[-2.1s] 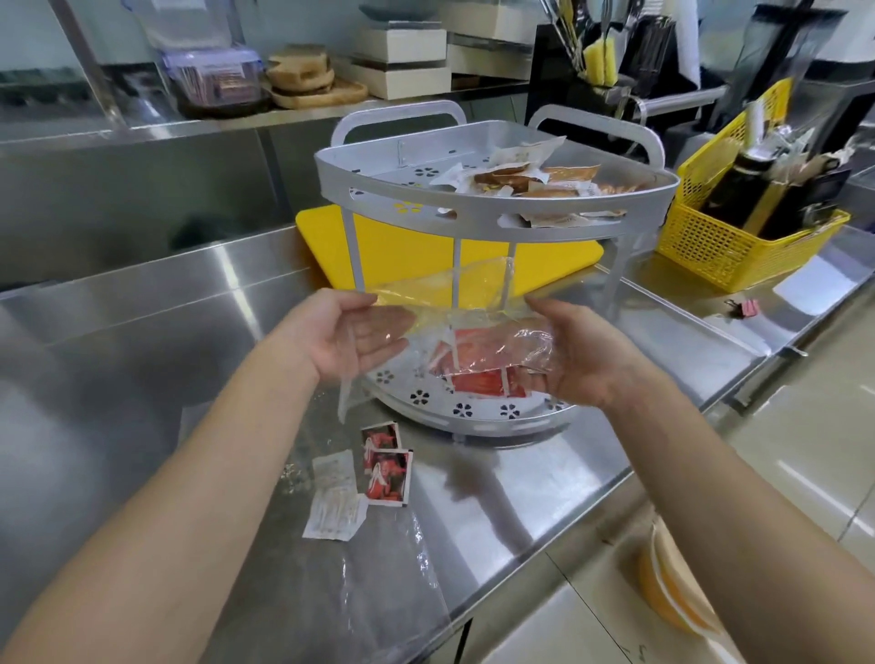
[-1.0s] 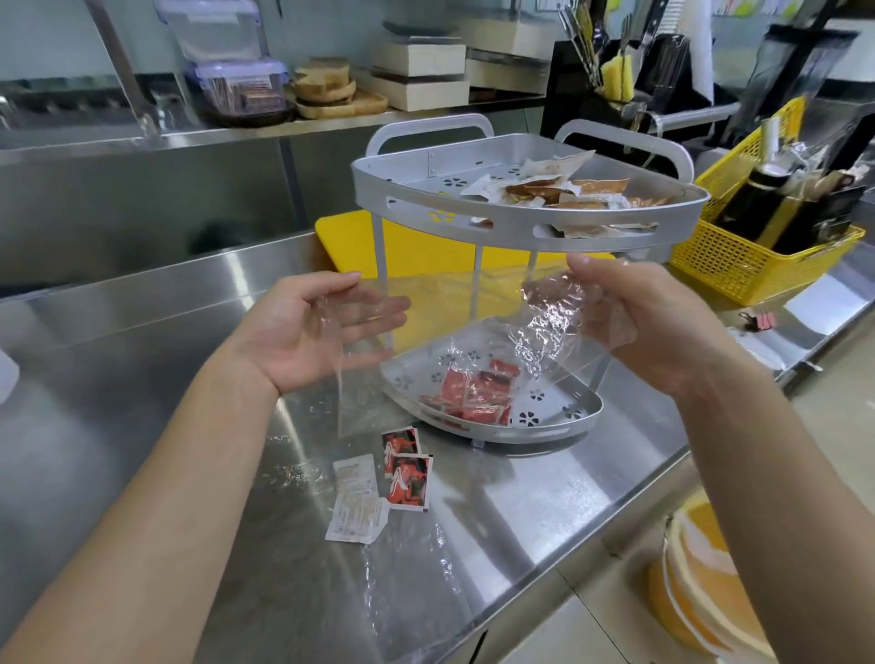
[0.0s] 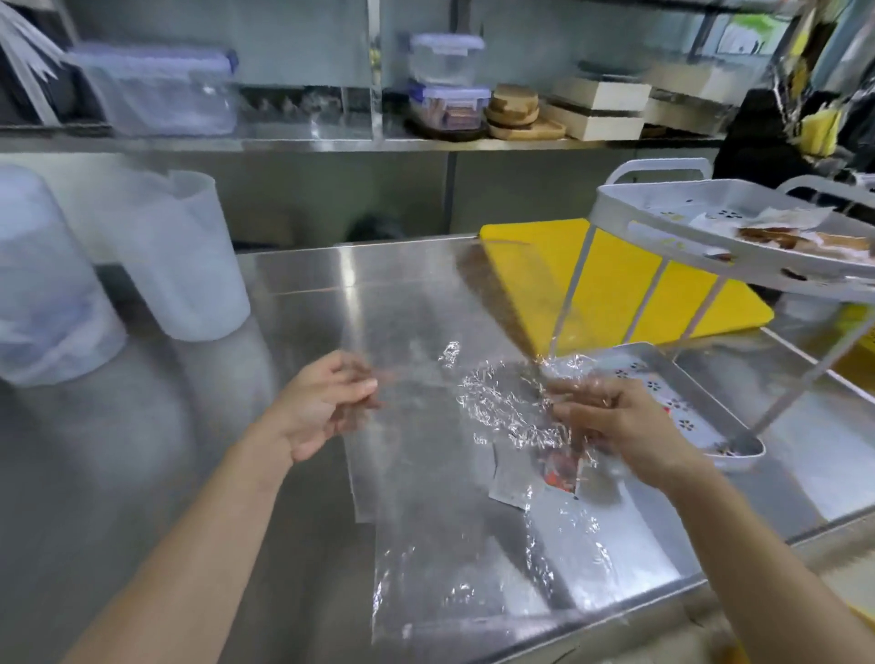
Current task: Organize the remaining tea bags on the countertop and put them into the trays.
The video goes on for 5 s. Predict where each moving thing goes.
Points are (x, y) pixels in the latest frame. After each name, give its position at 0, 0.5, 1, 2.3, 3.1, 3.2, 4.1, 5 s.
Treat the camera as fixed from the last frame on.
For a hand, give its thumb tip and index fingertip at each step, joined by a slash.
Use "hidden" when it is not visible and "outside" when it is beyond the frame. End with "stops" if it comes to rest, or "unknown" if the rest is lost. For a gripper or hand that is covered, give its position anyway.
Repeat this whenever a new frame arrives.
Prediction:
clear plastic bag: (465, 397) (478, 496) (482, 501) (373, 482) (377, 469) stops
clear plastic bag: (485, 548) (485, 548) (485, 548) (365, 489) (371, 472) stops
white tea bags: (514, 475) (514, 475) (514, 475) (507, 469) (543, 402) (568, 366) (753, 214) (753, 214)
red and black tea bags: (561, 468) (561, 468) (561, 468) (561, 468) (561, 468) (561, 468) (561, 468) (547, 443)
left hand: (377, 388)/(367, 371) (393, 480)/(381, 476) (397, 470)/(382, 450) (462, 516)/(467, 488) (510, 505)/(508, 464) (511, 503)/(506, 471) (511, 496)/(510, 459) (510, 496)/(508, 464)
right hand: (554, 416)/(543, 401) (571, 530)/(574, 534) (573, 508)/(589, 505) (502, 480)/(531, 454) (534, 404)/(559, 417) (557, 366)/(587, 382) (675, 260)/(668, 253) (534, 438)/(549, 438)

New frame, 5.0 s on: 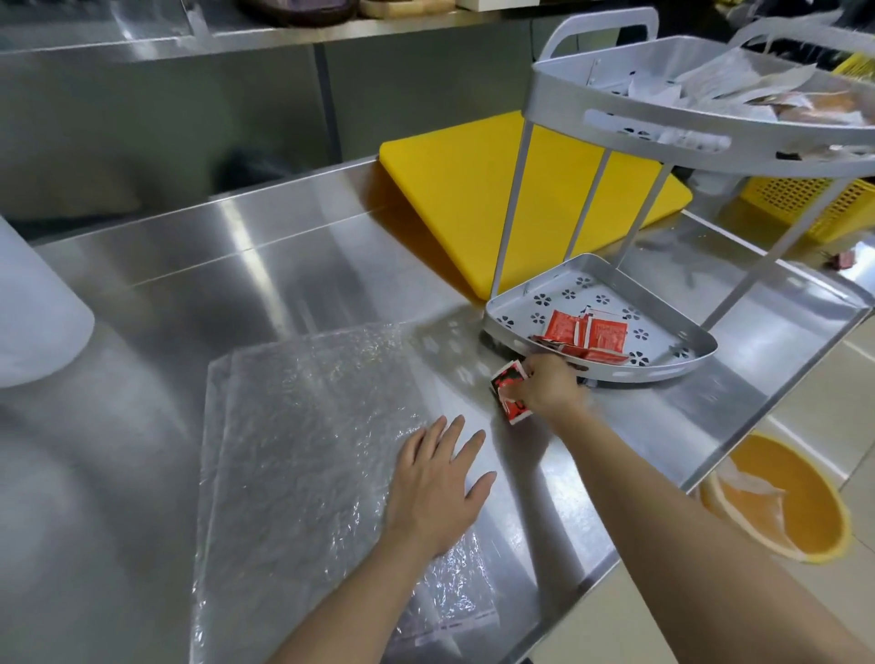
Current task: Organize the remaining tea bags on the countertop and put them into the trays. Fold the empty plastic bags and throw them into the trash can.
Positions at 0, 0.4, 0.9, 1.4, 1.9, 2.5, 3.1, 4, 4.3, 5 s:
clear plastic bag: (328, 486) (328, 486) (328, 486) (328, 486) (353, 491) (344, 517) (354, 533) (358, 553) (369, 531) (383, 579)
clear plastic bag: (321, 493) (321, 493) (321, 493) (321, 493) (346, 501) (345, 525) (355, 542) (359, 559) (369, 537) (383, 580)
red and black tea bags: (511, 393) (518, 399) (526, 402) (542, 327) stops
left hand: (488, 468)/(477, 429) (487, 471)/(475, 436) (486, 472)/(474, 437) (487, 467)/(479, 428) (282, 448)/(247, 427) (266, 511)/(238, 523) (243, 493)/(251, 532) (244, 552)/(250, 551) (237, 557)/(238, 548) (274, 525)/(262, 492)
right hand: (497, 392)/(514, 388) (502, 412)/(535, 390) (507, 399)/(518, 384) (559, 342)/(563, 335) (412, 429)/(454, 411) (412, 446)/(424, 460) (433, 436)/(448, 453) (463, 487)/(456, 479) (480, 476)/(463, 469) (507, 453)/(497, 468)

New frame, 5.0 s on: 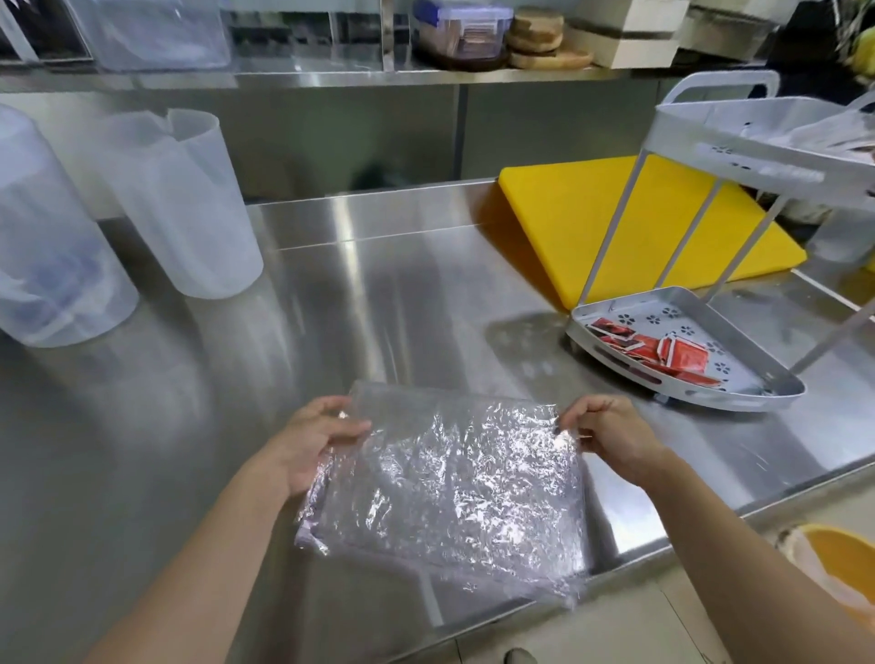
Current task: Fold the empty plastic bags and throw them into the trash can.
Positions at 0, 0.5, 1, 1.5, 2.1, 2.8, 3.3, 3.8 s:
clear plastic bag: (451, 486) (433, 443) (450, 362) (457, 376) (467, 395) (458, 407) (493, 377) (501, 384)
clear plastic bag: (451, 486) (433, 443) (450, 362) (457, 376) (467, 395) (458, 407) (493, 377) (501, 384)
left hand: (375, 426)/(366, 406) (398, 363)/(403, 322) (361, 342)/(312, 300) (403, 380)/(401, 373) (383, 376)/(386, 366) (412, 412)/(409, 388) (474, 331)/(452, 248) (487, 353)/(474, 349)
right hand: (570, 429)/(561, 431) (492, 398)/(478, 348) (510, 339)/(510, 322) (528, 361)/(527, 340) (534, 387)/(524, 374) (549, 379)/(535, 376) (531, 375)/(544, 376) (542, 376)/(539, 359)

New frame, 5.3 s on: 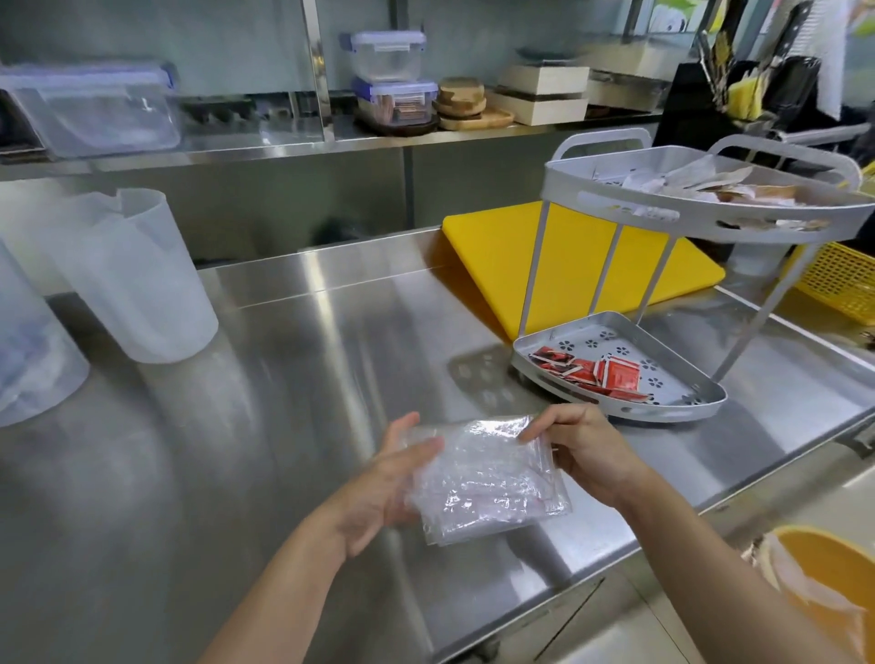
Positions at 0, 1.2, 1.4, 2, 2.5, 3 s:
clear plastic bag: (485, 476) (835, 532) outside outside (868, 600) (783, 602)
clear plastic bag: (485, 476) (835, 532) outside outside (868, 600) (783, 602)
left hand: (447, 438)/(437, 419) (779, 516)/(772, 488) outside outside (858, 594)/(851, 585) (789, 620)/(783, 594)
right hand: (539, 441)/(521, 441) outside outside outside outside (791, 628)/(801, 623)

